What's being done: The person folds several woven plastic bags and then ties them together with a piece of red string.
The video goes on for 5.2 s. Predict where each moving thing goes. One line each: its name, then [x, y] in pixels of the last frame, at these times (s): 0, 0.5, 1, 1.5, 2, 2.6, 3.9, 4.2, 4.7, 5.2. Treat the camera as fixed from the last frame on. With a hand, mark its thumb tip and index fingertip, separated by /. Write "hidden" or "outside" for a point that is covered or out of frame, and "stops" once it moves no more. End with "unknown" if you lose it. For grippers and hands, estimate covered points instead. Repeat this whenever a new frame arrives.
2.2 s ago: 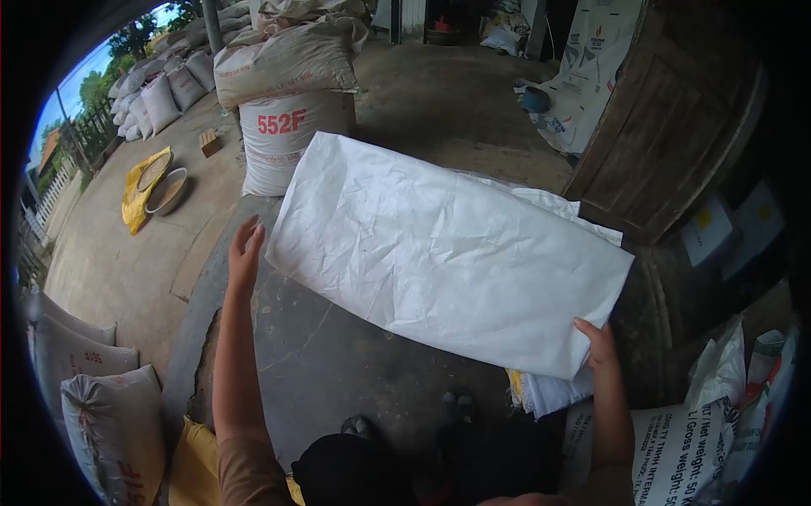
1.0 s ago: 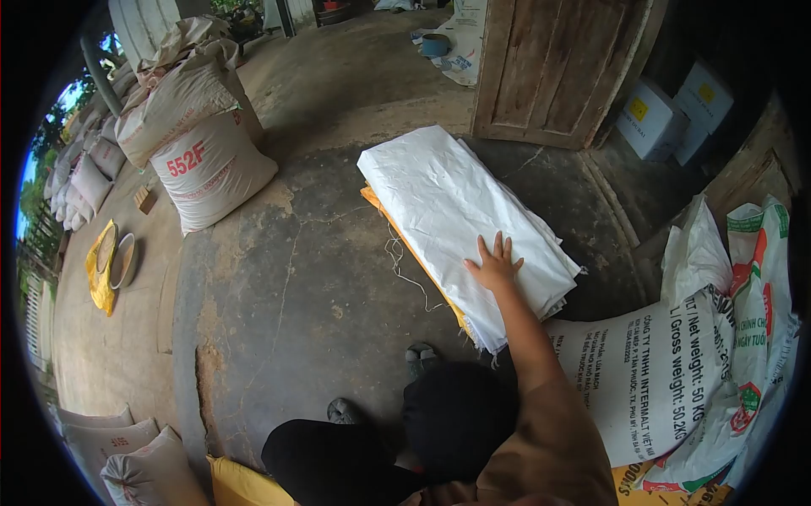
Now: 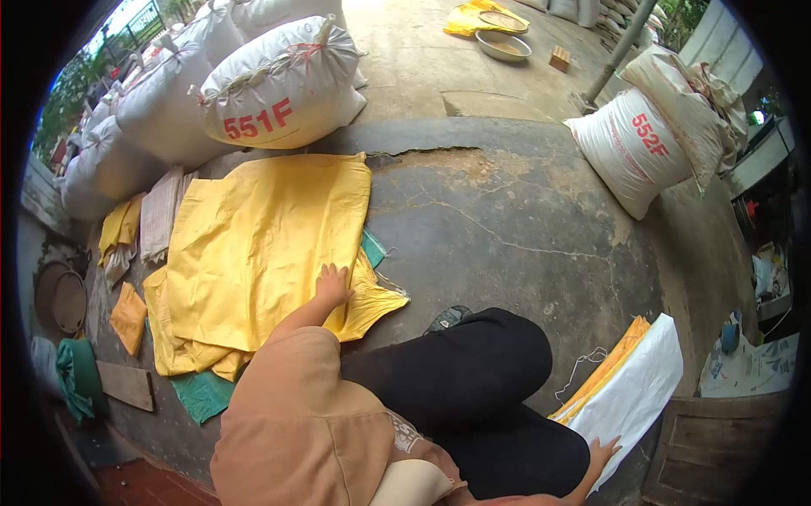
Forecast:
yellow woven URAE bag: [269, 247] [251, 254] [299, 245] [411, 221] [412, 242] [464, 240] [467, 242] [509, 226] [612, 282] [597, 288]
left hand: [352, 293]/[344, 267] [327, 282]/[322, 266] [421, 201]/[424, 200] [561, 231]/[568, 231] [370, 245]/[363, 242] [283, 288]/[260, 283] [319, 272]/[309, 268] [362, 237]/[357, 233] [501, 217]/[498, 213] [511, 267]/[530, 243]
right hand: [597, 441]/[622, 435] [604, 405]/[627, 395] [609, 365]/[624, 345] [613, 262]/[588, 260] [630, 276]/[612, 275] [573, 336]/[589, 318] [544, 339]/[557, 333] [633, 282]/[635, 278] [688, 414]/[692, 421] [697, 359]/[698, 357]

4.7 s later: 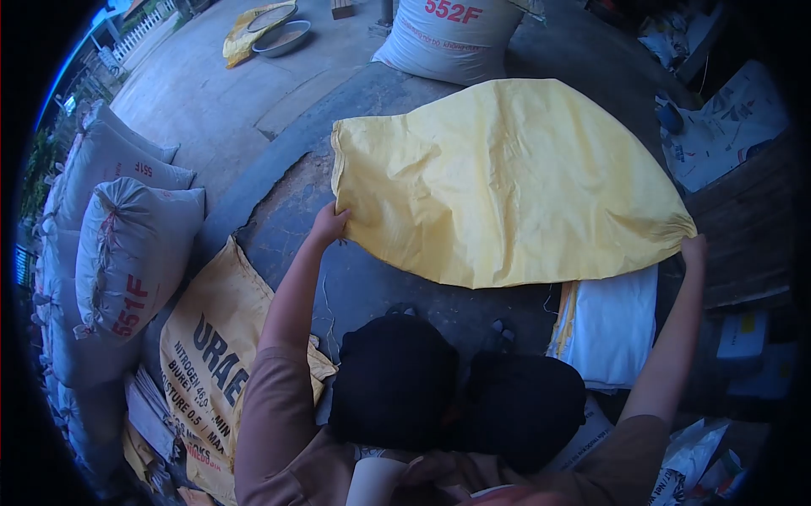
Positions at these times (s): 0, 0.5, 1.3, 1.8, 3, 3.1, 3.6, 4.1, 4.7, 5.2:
yellow woven URAE bag: [501, 190] [498, 196] [440, 203] [442, 202] [444, 208] [445, 211] [445, 207] [437, 198] [437, 198] [435, 208]
left hand: [351, 212]/[349, 209] [402, 242]/[402, 206] [402, 205]/[399, 209] [412, 158]/[416, 142] [374, 247]/[366, 245] [380, 257]/[372, 255] [392, 206]/[390, 196] [348, 229]/[344, 227] [367, 236]/[352, 224] [378, 219]/[369, 196]
right hand: [686, 237]/[695, 239] [657, 185]/[657, 182] [463, 262]/[463, 246] [496, 272]/[504, 248] [508, 288]/[511, 270] [513, 289]/[516, 274] [513, 289]/[515, 271] [504, 284]/[507, 262] [497, 275]/[502, 267] [456, 298]/[454, 291]

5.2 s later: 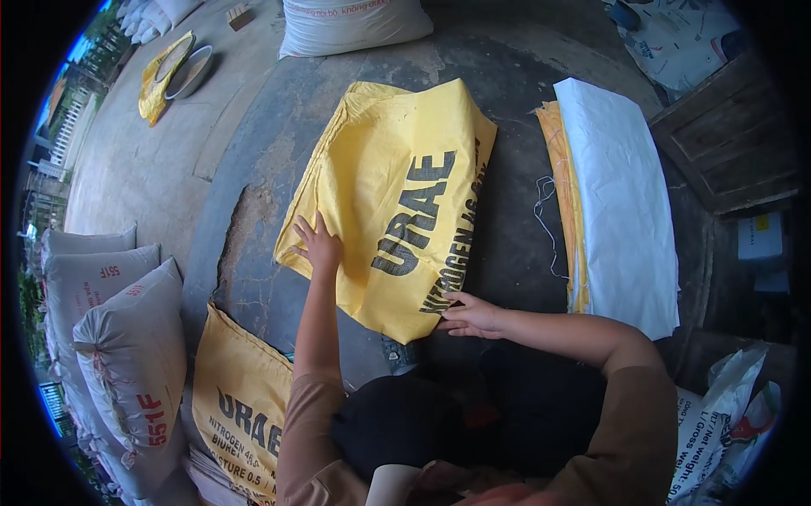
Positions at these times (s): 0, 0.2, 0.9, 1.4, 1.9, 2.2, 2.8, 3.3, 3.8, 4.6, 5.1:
yellow woven URAE bag: [390, 209] [388, 218] [371, 226] [373, 208] [421, 215] [423, 218] [412, 207] [429, 229] [446, 216] [443, 226] [355, 191]
left hand: [335, 240]/[316, 220] [313, 261]/[286, 253] [272, 322]/[277, 323] [276, 292]/[278, 293] [313, 283]/[308, 280] [312, 287]/[315, 288] [269, 264]/[278, 260] [291, 255]/[302, 266] [316, 195]/[318, 195] [332, 257]/[328, 266] [308, 279]/[309, 274]
right hand: [445, 313]/[443, 298] [438, 323]/[428, 311] [484, 200]/[501, 169] [485, 190]/[491, 179] [546, 235]/[555, 229] [542, 232]/[546, 235] [564, 223]/[561, 220] [547, 224]/[556, 223] [565, 211]/[566, 206] [541, 251]/[551, 244] [544, 216]/[540, 205]

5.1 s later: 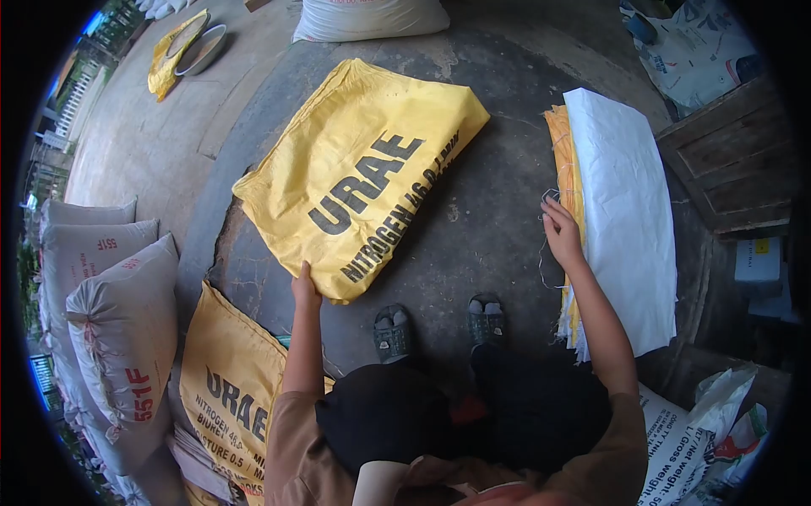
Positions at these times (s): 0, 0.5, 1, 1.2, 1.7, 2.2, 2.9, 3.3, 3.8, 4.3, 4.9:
yellow woven URAE bag: [359, 177] [383, 198] [405, 207] [413, 207] [425, 187] [432, 204] [418, 230] [414, 232] [404, 244] [405, 247] [413, 250]
left hand: [305, 262]/[307, 257] [432, 287]/[437, 293] [305, 260]/[306, 269] [343, 265]/[346, 271] [391, 223]/[421, 224] [410, 251]/[418, 252] [473, 292]/[469, 301] [440, 271]/[439, 239] [339, 259]/[322, 242] [287, 268]/[274, 273] [303, 284]/[301, 291]
right hand: [546, 217]/[543, 205] [479, 239]/[479, 241] [516, 245]/[513, 238] [530, 234]/[525, 222] [439, 258]/[419, 237] [500, 260]/[510, 249] [509, 207]/[514, 181] [478, 280]/[480, 252] [502, 277]/[489, 255] [519, 253]/[526, 229] [533, 252]/[530, 257]

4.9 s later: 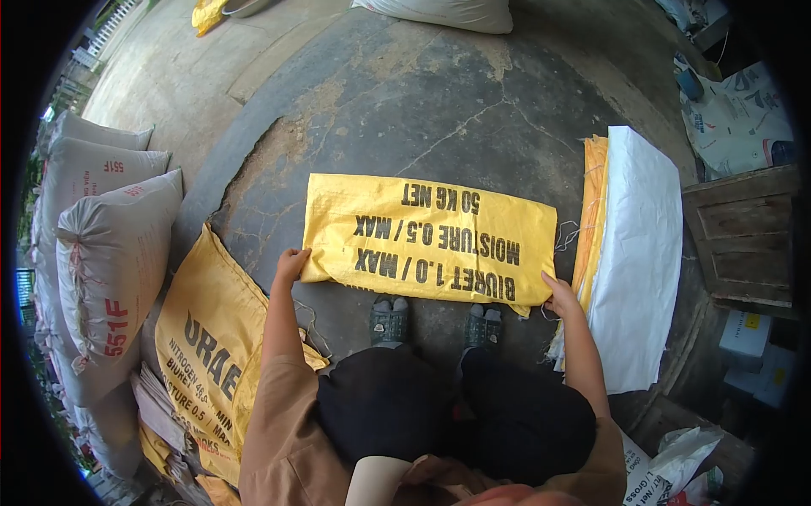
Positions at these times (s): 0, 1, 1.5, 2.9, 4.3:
yellow woven URAE bag: [431, 240] [652, 234] [697, 333] [618, 355] [618, 355]
pale yellow woven URAE bag: [209, 344] [209, 344] hidden [179, 421] [231, 341]
crumpled yellow woven bag: hidden hidden hidden [254, 425] [222, 479]
left hand: [310, 249]/[305, 255] [437, 39]/[430, 47] [589, 268]/[588, 231] [297, 335]/[264, 326] [368, 173]/[370, 112]
right hand: [546, 271]/[540, 274] [669, 347]/[673, 330] [623, 374]/[625, 368] [621, 340]/[645, 340] [623, 314]/[655, 284]

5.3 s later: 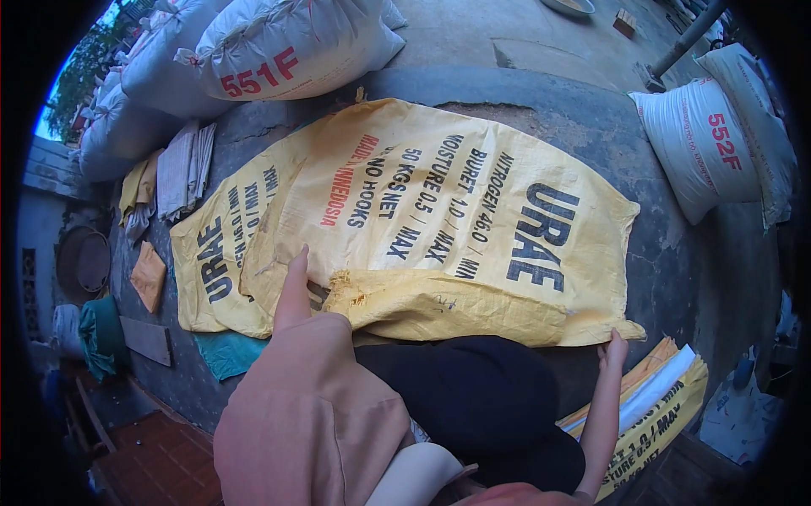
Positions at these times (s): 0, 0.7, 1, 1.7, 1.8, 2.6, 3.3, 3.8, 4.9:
pale yellow woven URAE bag: [437, 221] [629, 251] [633, 276] [610, 265] [601, 257] [579, 254] [568, 243] [578, 246] [592, 250]
crumpled yellow woven bag: [437, 310] [454, 266] stops
left hand: [307, 246]/[302, 257] [471, 117]/[465, 103] [488, 188]/[478, 167] [480, 234]/[471, 201] [484, 233]/[473, 202] [563, 236]/[561, 233] [498, 186]/[488, 172] [522, 196]/[514, 190] [527, 210]/[519, 201]
right hand: [616, 324]/[614, 324] [751, 397]/[750, 389] [678, 470]/[677, 467] [721, 325]/[733, 309] [704, 286]/[716, 263] [578, 346]/[592, 325] [587, 369]/[605, 355] [564, 366]/[579, 360] [584, 346]/[582, 344]

